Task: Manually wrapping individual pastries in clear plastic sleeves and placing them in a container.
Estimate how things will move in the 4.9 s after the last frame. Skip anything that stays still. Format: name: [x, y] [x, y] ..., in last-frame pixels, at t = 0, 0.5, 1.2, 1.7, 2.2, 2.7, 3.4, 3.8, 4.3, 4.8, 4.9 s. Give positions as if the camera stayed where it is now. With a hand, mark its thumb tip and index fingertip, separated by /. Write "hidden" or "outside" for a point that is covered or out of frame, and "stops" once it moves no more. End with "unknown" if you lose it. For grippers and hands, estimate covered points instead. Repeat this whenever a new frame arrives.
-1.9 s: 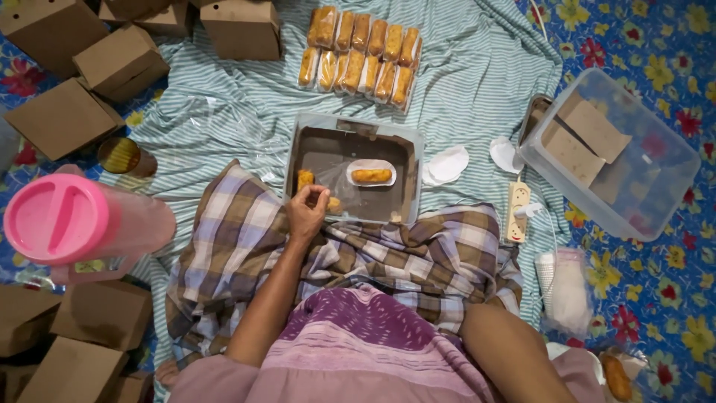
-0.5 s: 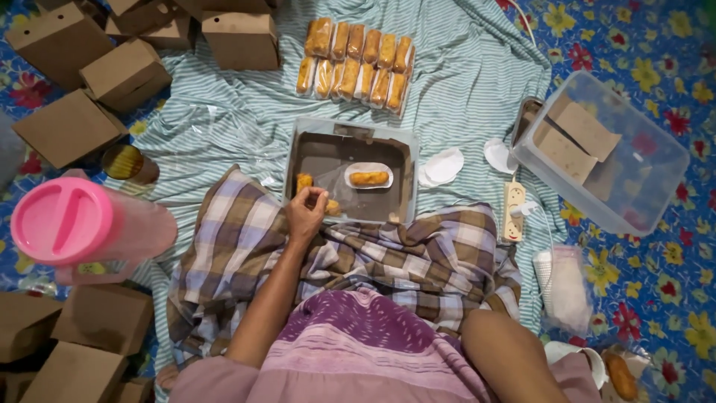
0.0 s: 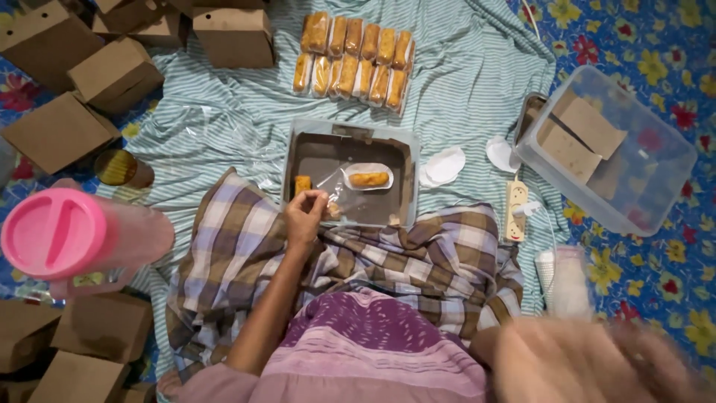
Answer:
clear plastic sleeve: [341, 193] [377, 192] [408, 206] [409, 200] [402, 200] stops
left hand: [325, 195]/[324, 194] [359, 195]/[358, 196] [380, 217]/[381, 214] [389, 217]/[387, 213] [388, 208]/[380, 213] [377, 201]/[375, 198] [373, 203]/[355, 183] [375, 212]/[351, 189] [372, 210]/[353, 186] [365, 201]/[348, 182] [368, 202]/[354, 186]
right hand: [580, 310]/outside [397, 226]/[397, 195] [443, 175]/[437, 149] [446, 172]/[439, 147] [394, 198]/[395, 176] [396, 191]/[399, 181] [390, 198]/[394, 189] [389, 202]/[394, 193] [392, 202]/[393, 191] [385, 205]/[389, 191] [386, 204]/[390, 192]

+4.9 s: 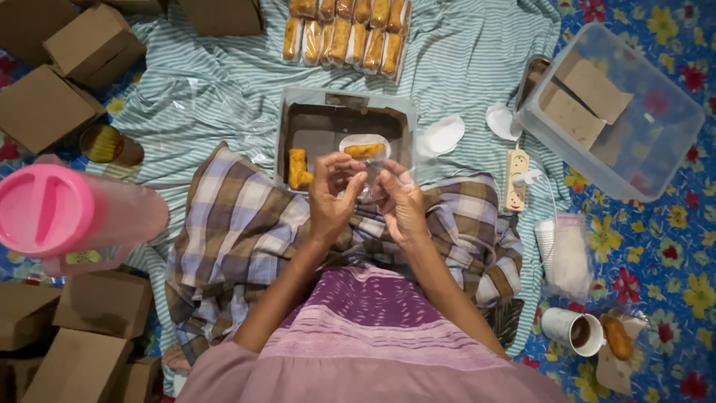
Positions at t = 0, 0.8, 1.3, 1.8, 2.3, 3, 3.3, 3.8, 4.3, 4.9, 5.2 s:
clear plastic sleeve: [394, 168] [403, 171] [413, 179] [423, 182] [431, 179] [431, 176] [434, 174] [434, 179] [436, 175] [442, 168] [454, 161]
left hand: [364, 172]/[349, 155] [371, 181]/[378, 167] [371, 197]/[382, 186] [372, 199]/[390, 190] [380, 201]/[400, 190] [388, 199]/[403, 182] [390, 199]/[402, 181] [397, 204]/[404, 185] [397, 197]/[406, 186] [397, 180]/[406, 168] [367, 164]/[364, 127]
right hand: [383, 175]/[387, 163] [385, 171]/[386, 156] [420, 162]/[405, 145] [432, 164]/[418, 144] [475, 156]/[455, 135] [461, 149]/[453, 128] [486, 151]/[456, 126] [442, 163]/[427, 148] [443, 159]/[428, 147] [449, 152]/[438, 141] [459, 148]/[448, 138]

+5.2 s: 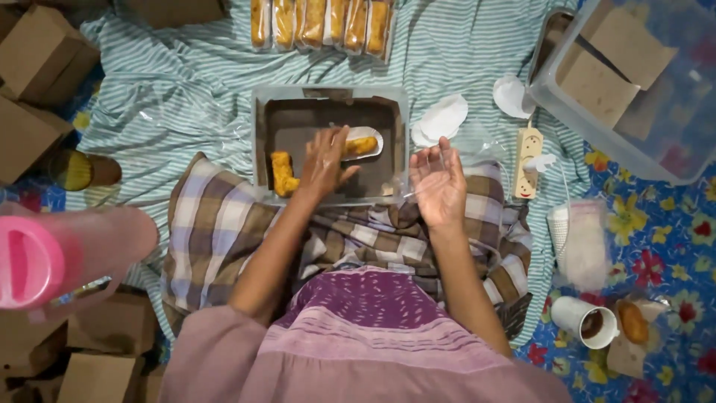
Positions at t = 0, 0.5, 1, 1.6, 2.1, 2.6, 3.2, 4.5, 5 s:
clear plastic sleeve: [450, 166] [452, 166] [456, 166] [468, 158] [450, 158] [445, 164] [433, 166] [406, 179] [399, 182]
golden pastry in white paper liner: [357, 144] [357, 147] [358, 148] [357, 155] [371, 218] [387, 213] [395, 189] [386, 190] [387, 190]
left hand: [355, 169]/[348, 130] [351, 161]/[348, 145] [353, 159]/[349, 150] [352, 173]/[350, 160] [364, 240]/[363, 220] [374, 236]/[373, 217] [381, 214]/[380, 204] [363, 229]/[357, 218] [364, 235]/[356, 232]
right hand: [455, 151]/[442, 139] [460, 150]/[447, 138] [462, 151]/[448, 139] [480, 142]/[462, 125] [464, 146]/[446, 122] [447, 163]/[419, 131] [421, 166]/[410, 138] [405, 168]/[391, 139] [391, 189]/[380, 152]

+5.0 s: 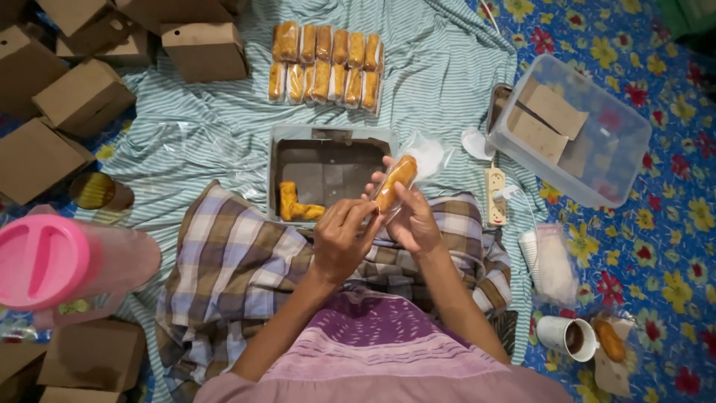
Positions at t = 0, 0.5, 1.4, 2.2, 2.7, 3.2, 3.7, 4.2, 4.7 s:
clear plastic sleeve: [406, 174] [403, 174] [393, 173] [387, 181] [389, 192] [398, 215] [392, 230] [385, 223] [383, 220]
golden pastry in white paper liner: [395, 184] [394, 182] [391, 175] [386, 178] [391, 185] [394, 202] [385, 223] [379, 221] [378, 219]
left hand: [381, 213]/[376, 207] [381, 208]/[375, 184] [382, 199]/[382, 194] [377, 206]/[370, 216] [377, 220]/[376, 228] [366, 196]/[364, 193] [379, 191]/[379, 191] [366, 197]/[365, 199] [364, 194]/[360, 199]
right hand: [397, 184]/[386, 159] [400, 185]/[384, 161] [410, 156]/[389, 140] [400, 172]/[380, 155] [406, 174]/[384, 160] [403, 187]/[376, 188] [384, 213]/[364, 220] [383, 217]/[368, 207] [386, 212]/[382, 215]

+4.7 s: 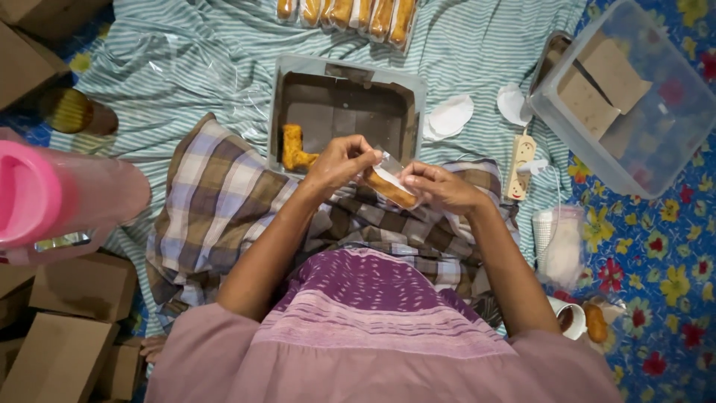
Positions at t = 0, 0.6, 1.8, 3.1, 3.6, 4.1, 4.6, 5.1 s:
clear plastic sleeve: [396, 188] [400, 199] [399, 196] [402, 198] [383, 196] [398, 214] [392, 211] [385, 194]
golden pastry in white paper liner: [390, 186] [395, 196] [394, 194] [394, 191] [373, 188] [391, 207] [390, 206] [385, 184]
left hand: [379, 156]/[373, 160] [381, 168]/[372, 172] [373, 167]/[368, 162] [383, 196]/[388, 167] [360, 194]/[361, 163] [380, 213]/[386, 182] [381, 208]/[392, 182] [370, 172]/[374, 145]
right hand: [401, 179]/[395, 181] [413, 187]/[420, 196] [405, 187]/[408, 172] [409, 186]/[399, 181] [413, 202]/[401, 207] [403, 199]/[392, 161] [388, 211]/[376, 190] [377, 191]/[367, 176]

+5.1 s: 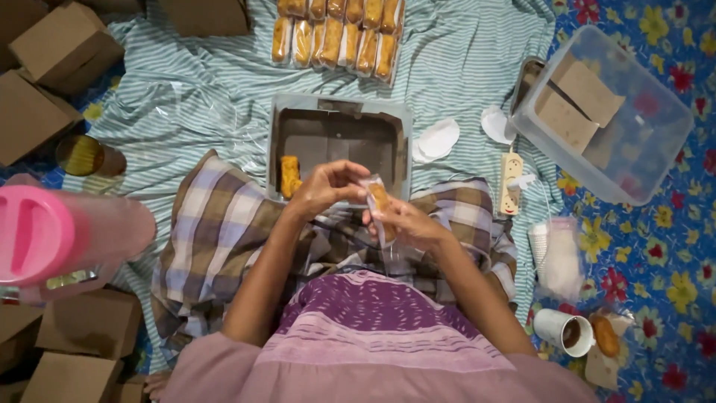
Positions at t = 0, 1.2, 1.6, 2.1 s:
clear plastic sleeve: [381, 216] [448, 165] [442, 177] [435, 174]
golden pastry in white paper liner: [380, 207] [458, 159] [452, 170] [442, 168]
left hand: [365, 197]/[368, 171] [382, 214]/[395, 202] [384, 230]/[405, 199] [392, 233]/[414, 200]
right hand: [373, 214]/[363, 200] [497, 154]/[458, 134] [448, 171]/[458, 141] [429, 174]/[445, 144]

